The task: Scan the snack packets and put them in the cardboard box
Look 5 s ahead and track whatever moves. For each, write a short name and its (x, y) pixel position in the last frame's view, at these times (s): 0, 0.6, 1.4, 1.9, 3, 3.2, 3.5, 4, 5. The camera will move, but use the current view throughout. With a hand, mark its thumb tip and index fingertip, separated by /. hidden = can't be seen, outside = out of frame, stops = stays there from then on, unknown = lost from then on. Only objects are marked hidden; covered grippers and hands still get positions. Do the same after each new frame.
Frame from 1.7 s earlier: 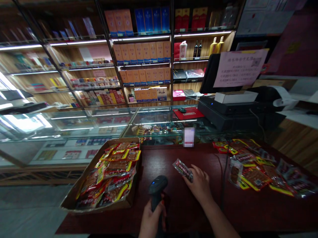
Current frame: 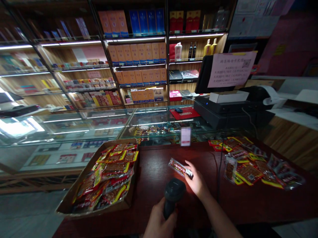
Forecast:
black handheld barcode scanner: (173, 194) (177, 188) (153, 192) (158, 189) (163, 194) (165, 194) (169, 196) (176, 198) (154, 193)
small clear snack packet: (181, 169) (181, 168) (119, 152) (121, 156) (121, 156) (121, 156) (121, 156) (121, 156) hidden
small clear snack packet: (230, 169) (230, 169) (230, 169) (231, 163) (178, 174) (180, 175) (181, 174) (182, 174) (122, 154)
left hand: (181, 209)/(178, 211) (181, 203)/(181, 202) (160, 199)/(161, 201) (163, 199)/(164, 198) (170, 204)/(169, 202) (172, 207)/(170, 210) (177, 212)/(173, 212) (183, 217)/(181, 216) (160, 200)/(159, 201)
right hand: (185, 174)/(185, 161) (185, 174)/(184, 161) (124, 153)/(126, 144) (212, 157)/(224, 153) (185, 179)/(182, 175) (188, 174)/(184, 176) (191, 174)/(185, 172) (192, 178)/(185, 170) (133, 152)/(132, 147)

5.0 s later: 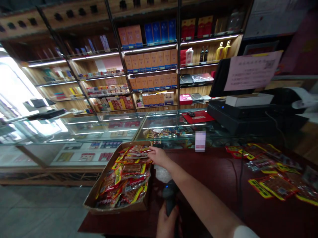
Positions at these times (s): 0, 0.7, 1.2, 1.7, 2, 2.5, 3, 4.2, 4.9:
black handheld barcode scanner: (170, 196) (171, 194) (171, 193) (171, 193) (174, 195) (188, 200) (188, 198) (172, 193) (178, 201)
small red square snack packet: (235, 152) (231, 151) (210, 163) (206, 161) (202, 169) (197, 166) (195, 167) (131, 186) (131, 186)
yellow-edged snack packet: hidden hidden (229, 159) (234, 162) (234, 166) (234, 166) (234, 166) (231, 163) (196, 178)
right hand: (148, 153)/(147, 148) (234, 146)/(239, 145) (213, 166)/(215, 158) (211, 167)/(206, 157) (202, 169)/(200, 166) (201, 171)/(204, 163) (200, 172)/(201, 165) (227, 164)/(234, 162) (200, 181)/(193, 169)

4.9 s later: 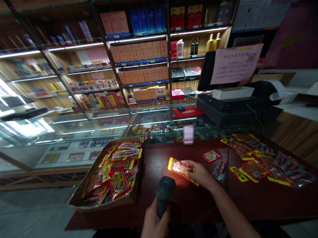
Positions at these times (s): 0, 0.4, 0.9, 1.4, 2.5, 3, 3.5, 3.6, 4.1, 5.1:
black handheld barcode scanner: (164, 193) (164, 193) (156, 193) (158, 190) (164, 193) (169, 189) (168, 191) (164, 189) (156, 197) (160, 188)
yellow-edged snack packet: (183, 171) (181, 170) (124, 165) (117, 173) stops
small red square snack packet: (211, 156) (211, 156) (211, 156) (215, 156) (178, 159) (179, 157) (177, 159) (174, 161) hidden hidden
left hand: (171, 204)/(169, 206) (171, 205)/(169, 206) (164, 198)/(164, 200) (165, 198)/(163, 197) (172, 206)/(169, 207) (175, 202)/(174, 203) (173, 205)/(171, 204) (170, 201)/(168, 202) (165, 195)/(164, 197) (167, 197)/(164, 197)
right hand: (187, 173)/(181, 162) (183, 171)/(179, 161) (125, 168)/(119, 157) (200, 155)/(202, 149) (182, 162)/(180, 159) (182, 160)/(180, 158) (181, 163)/(180, 159) (177, 162)/(177, 159) unknown

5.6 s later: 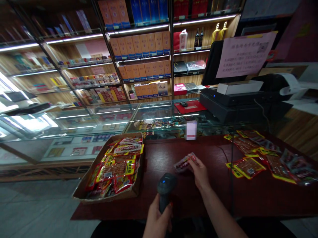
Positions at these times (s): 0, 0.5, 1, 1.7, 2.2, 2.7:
black handheld barcode scanner: (166, 188) (168, 184) (165, 184) (160, 185) (161, 182) (162, 183)
small clear snack packet: (185, 163) (185, 161) (185, 161) (129, 141) stops
yellow-edged snack packet: (237, 170) (237, 170) (237, 170) (237, 170) (228, 167) (192, 165)
yellow-edged snack packet: (249, 167) (249, 167) (249, 167) (249, 167) (243, 165) (225, 164)
left hand: (173, 201)/(169, 201) (176, 196)/(174, 194) (172, 191)/(170, 191) (168, 194)/(167, 193) (168, 191)/(167, 189) (168, 191)/(167, 190)
right hand: (188, 158)/(189, 155) (191, 158)/(192, 159) (189, 157)/(190, 155) (149, 148)/(147, 142) (210, 170)/(215, 165) (189, 165)/(193, 153)

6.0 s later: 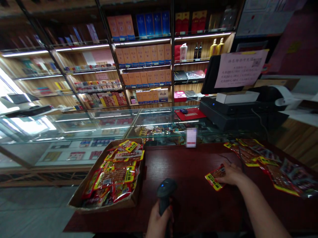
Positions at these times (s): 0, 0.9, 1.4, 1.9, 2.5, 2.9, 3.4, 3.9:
black handheld barcode scanner: (166, 192) (169, 194) (175, 194) (173, 196) (169, 191) (168, 195) (168, 188) (167, 188)
yellow-edged snack packet: (218, 177) (186, 172) (180, 172) (180, 172) (161, 148) (126, 151) (124, 147) (124, 147)
yellow-edged snack packet: hidden hidden hidden hidden hidden hidden (231, 146) (218, 153)
left hand: (171, 204)/(171, 202) (176, 205)/(174, 204) (183, 207)/(180, 205) (179, 209)/(178, 208) (175, 200)/(174, 198) (175, 200)/(172, 196) (174, 198)/(173, 200) (174, 197)/(171, 195)
right hand: (218, 178)/(224, 164) (196, 171)/(194, 168) (192, 174)/(187, 168) (192, 175)/(187, 168) (168, 152)/(164, 146) (129, 153)/(121, 149) (227, 146)/(237, 143) (223, 155)/(225, 151)

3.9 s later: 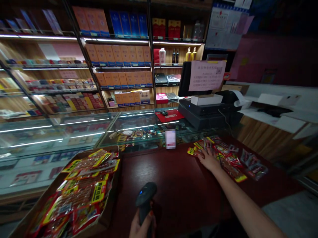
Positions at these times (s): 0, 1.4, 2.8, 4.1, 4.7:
black handheld barcode scanner: (146, 199) (146, 203) (142, 209) (138, 204) (139, 206)
yellow-edged snack packet: (196, 152) (171, 170) (164, 176) hidden hidden
yellow-edged snack packet: hidden (196, 164) (196, 164) (191, 162) (158, 185)
yellow-edged snack packet: (205, 145) (200, 151) stops
long yellow-edged snack packet: (231, 167) (229, 177) stops
left hand: (151, 209)/(150, 205) (154, 212)/(153, 208) (150, 221)/(148, 218) (144, 216)/(144, 213) (147, 218)/(146, 215)
right hand: (199, 153)/(201, 149) (176, 174)/(173, 164) (166, 181)/(164, 171) (196, 166)/(197, 159) (165, 189)/(164, 174)

